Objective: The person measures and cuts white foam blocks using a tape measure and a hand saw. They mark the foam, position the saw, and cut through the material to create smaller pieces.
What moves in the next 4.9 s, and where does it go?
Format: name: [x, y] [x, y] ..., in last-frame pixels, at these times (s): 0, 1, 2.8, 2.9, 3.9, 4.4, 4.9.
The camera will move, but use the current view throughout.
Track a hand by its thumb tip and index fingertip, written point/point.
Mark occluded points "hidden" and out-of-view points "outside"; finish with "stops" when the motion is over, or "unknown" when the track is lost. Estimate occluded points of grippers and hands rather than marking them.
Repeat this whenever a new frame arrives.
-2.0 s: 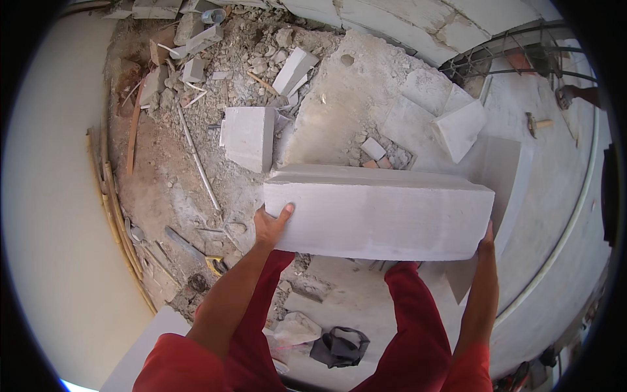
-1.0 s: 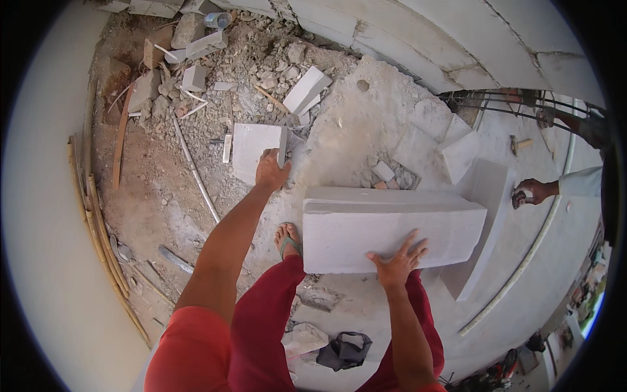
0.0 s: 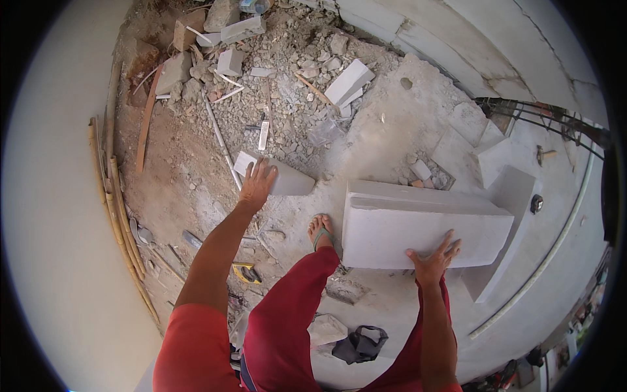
angled white foam offcut: [274, 176] [432, 263] [447, 246] stops
red and black tape measure: [537, 204] [537, 204] [428, 323] [428, 322] [397, 228] [410, 221] [410, 220]
left hand: [264, 180]/[275, 163] [408, 265]/[396, 234] [420, 309]/[411, 290] [422, 309]/[413, 288] [413, 228]/[400, 233] [425, 226]/[416, 231] [426, 226]/[417, 228]
right hand: [406, 253]/[453, 231] [461, 261]/[461, 242] [412, 317]/[414, 311] [410, 315]/[413, 309] [471, 233]/[473, 222] stops

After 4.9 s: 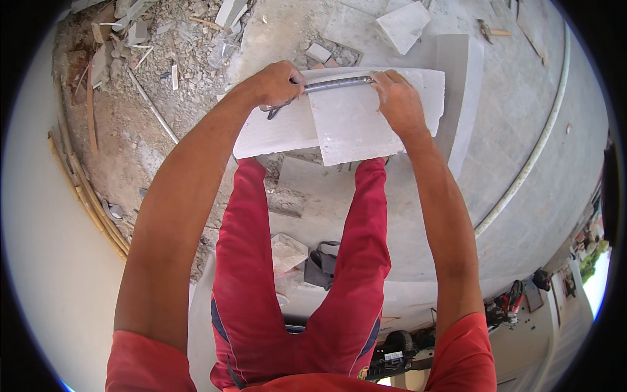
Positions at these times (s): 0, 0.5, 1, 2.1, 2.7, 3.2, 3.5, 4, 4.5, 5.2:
red and black tape measure: [283, 90] [283, 90] [282, 90] [282, 90] [282, 91] [282, 90] [283, 94] [290, 118] [298, 150] [316, 214]
left hand: [301, 91]/[295, 97] [301, 91]/[295, 97] [301, 91]/[295, 96] [302, 90]/[295, 97] [301, 90]/[297, 95] [301, 89]/[296, 94] [301, 93]/[296, 99] [306, 115]/[301, 120] [314, 146]/[311, 149] [326, 211]/[322, 212]
right hand: [375, 86]/[374, 74] [374, 85]/[374, 73] [374, 84]/[374, 72] [374, 87]/[373, 73] [384, 86]/[374, 72] [380, 85]/[373, 74] [381, 89]/[376, 82] [384, 112]/[376, 99] [387, 145]/[379, 127] [378, 211]/[375, 196]

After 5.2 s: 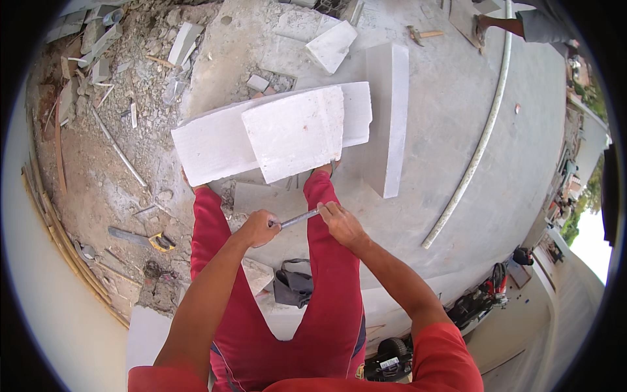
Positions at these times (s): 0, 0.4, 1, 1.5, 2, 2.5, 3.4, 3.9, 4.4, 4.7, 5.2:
red and black tape measure: [266, 228] [249, 243] [248, 223] [297, 235] [400, 249] [386, 281] [430, 243] [414, 199] [415, 180] [422, 174] [430, 172]
long narrow white foam block: [389, 118] [389, 118] [389, 118] [389, 118] [389, 118] [389, 118] [389, 118] [378, 119] [341, 103] [362, 116] [362, 116]
square white foam piece: hidden hidden [457, 147] [457, 147] [457, 147] [457, 147] [457, 147] [457, 147] [457, 147] [457, 147] [434, 143]
left hand: [278, 227]/[275, 229] [256, 227]/[256, 228] [247, 205]/[249, 204] [292, 216]/[286, 216] [358, 181]/[337, 192] [359, 302]/[357, 302] [407, 349]/[394, 351] [389, 177]/[363, 167] [348, 178]/[331, 157] [377, 170]/[392, 149] [422, 140]/[433, 121]
right hand: [326, 219]/[320, 206] [266, 252]/[260, 241] [247, 236]/[253, 218] [302, 241]/[302, 226] [382, 245]/[380, 240] [388, 271]/[383, 277] [434, 233]/[429, 237] [419, 192]/[413, 195] [421, 173]/[417, 175] [428, 168]/[424, 169] [437, 168]/[431, 170]

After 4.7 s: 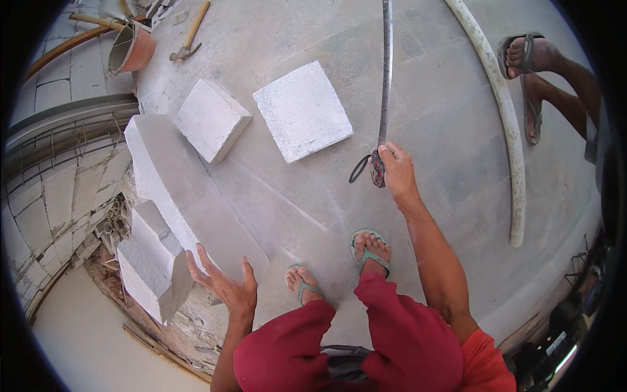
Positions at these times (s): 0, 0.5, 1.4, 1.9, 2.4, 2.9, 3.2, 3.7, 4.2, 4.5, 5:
red and black tape measure: [378, 169] [397, 148] [410, 191] [396, 189] [312, 78] [318, 79] [326, 71] [274, 44] [273, 38] stops
square white foam piece: [303, 111] [301, 115] [273, 201] [257, 179] stops
left hand: [246, 258]/[203, 240] [312, 125]/[289, 84] [244, 185]/[261, 195] [218, 142]/[197, 111] [198, 199]/[168, 186] [196, 204]/[168, 189] [196, 204]/[168, 189] [196, 206]/[169, 189] stops
right hand: [381, 146]/[375, 157] [400, 130]/[396, 142] [413, 172]/[406, 181] [389, 175]/[391, 181] [316, 84]/[322, 84] [314, 87]/[315, 84] [320, 77]/[321, 75] [274, 48]/[280, 48] [272, 45]/[270, 43] stops

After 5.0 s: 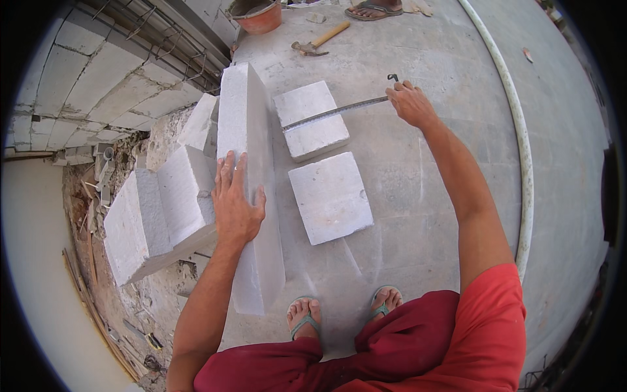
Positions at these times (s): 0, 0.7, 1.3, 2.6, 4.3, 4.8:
red and black tape measure: [398, 93] [449, 145] [452, 156] [418, 197] [391, 260] [411, 246]
thick square white foam piece: [311, 121] [311, 121] [306, 118] [365, 190] [315, 107] [315, 107]
left hand: [256, 191]/[241, 156] [304, 146]/[280, 117] [326, 116]/[274, 101] [345, 231]/[357, 141] [292, 253]/[302, 245] [122, 245]/[125, 236]
right hand: [393, 98]/[391, 94] [441, 136]/[441, 133] [444, 148]/[444, 146] [410, 142]/[394, 146] [345, 254]/[374, 231] [390, 240]/[407, 222]

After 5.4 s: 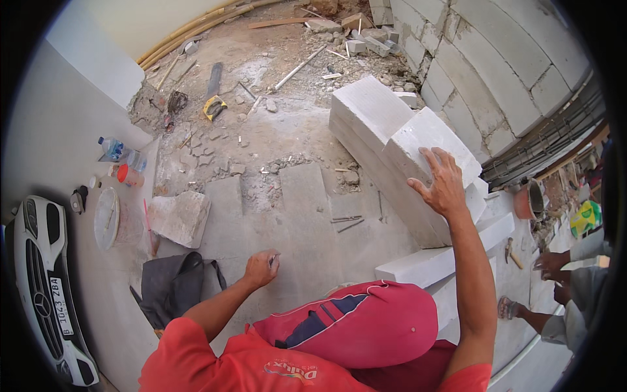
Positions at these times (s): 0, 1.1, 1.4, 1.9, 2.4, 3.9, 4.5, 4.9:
yellow-handled hand saw: [214, 94] [214, 94] [214, 94] [214, 94] hidden [328, 50] [268, 108] [383, 42]
left hand: [278, 258]/[279, 254] [276, 184]/[272, 181] [236, 157]/[229, 153] [221, 123]/[215, 115] [237, 119]/[231, 111] [311, 87]/[304, 79] [275, 134]/[265, 126] [361, 84]/[356, 78]
right hand: [416, 182]/[427, 150] [419, 189]/[425, 149] [377, 143]/[392, 121] [385, 144]/[399, 138] [381, 142]/[395, 137] [462, 266]/[468, 255] [448, 210]/[458, 174] [408, 157]/[424, 145]

